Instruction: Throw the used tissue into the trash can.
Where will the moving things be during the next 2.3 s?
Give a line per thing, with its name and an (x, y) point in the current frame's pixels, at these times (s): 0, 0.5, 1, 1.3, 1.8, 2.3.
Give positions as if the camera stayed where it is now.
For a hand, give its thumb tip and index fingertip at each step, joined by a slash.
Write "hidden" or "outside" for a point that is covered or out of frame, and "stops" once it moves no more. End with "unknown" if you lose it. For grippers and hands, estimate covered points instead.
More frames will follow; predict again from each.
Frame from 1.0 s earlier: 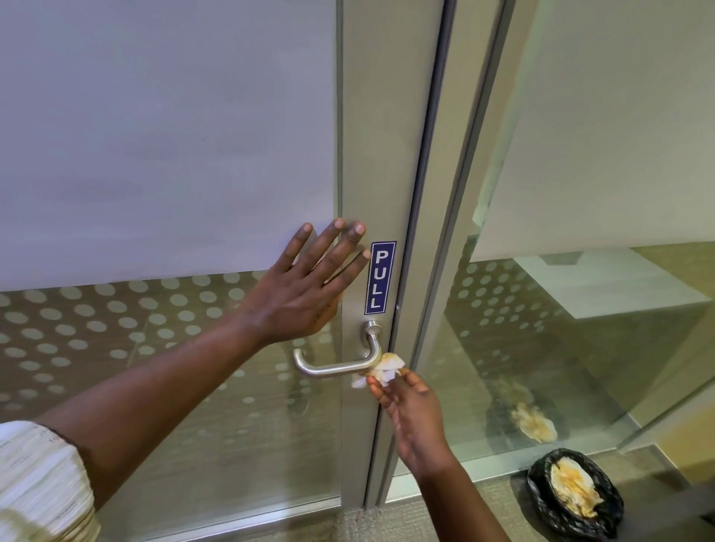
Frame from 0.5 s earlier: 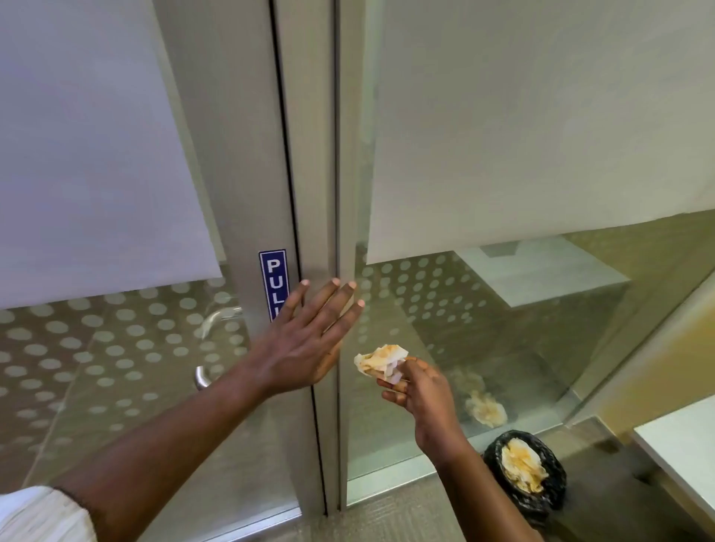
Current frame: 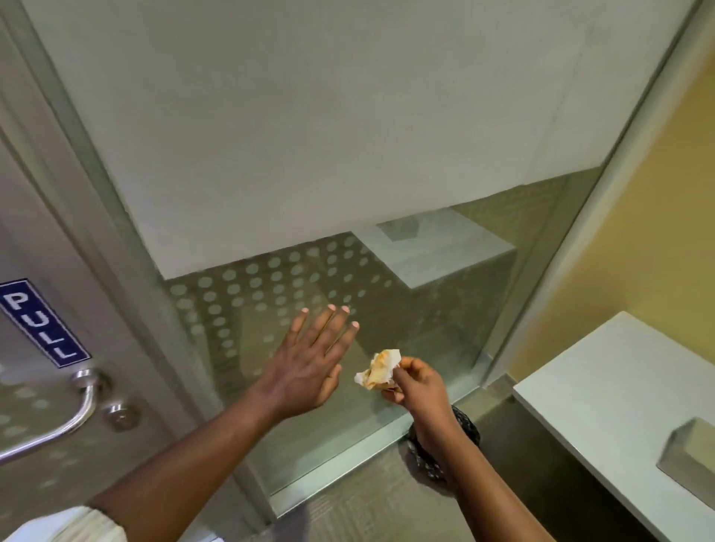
crumpled stained white tissue: (380, 370) (471, 357) (494, 350) (482, 374) (460, 411) (449, 428)
left hand: (335, 366)/(343, 324) (422, 364)/(432, 329) (443, 360)/(453, 334) (449, 375)/(457, 349) (438, 417)/(440, 394) (422, 444)/(426, 420)
right hand: (391, 370)/(386, 368) (484, 360)/(479, 350) (508, 349)/(496, 357) (491, 375)/(489, 370) (476, 414)/(472, 411) (451, 438)/(457, 427)

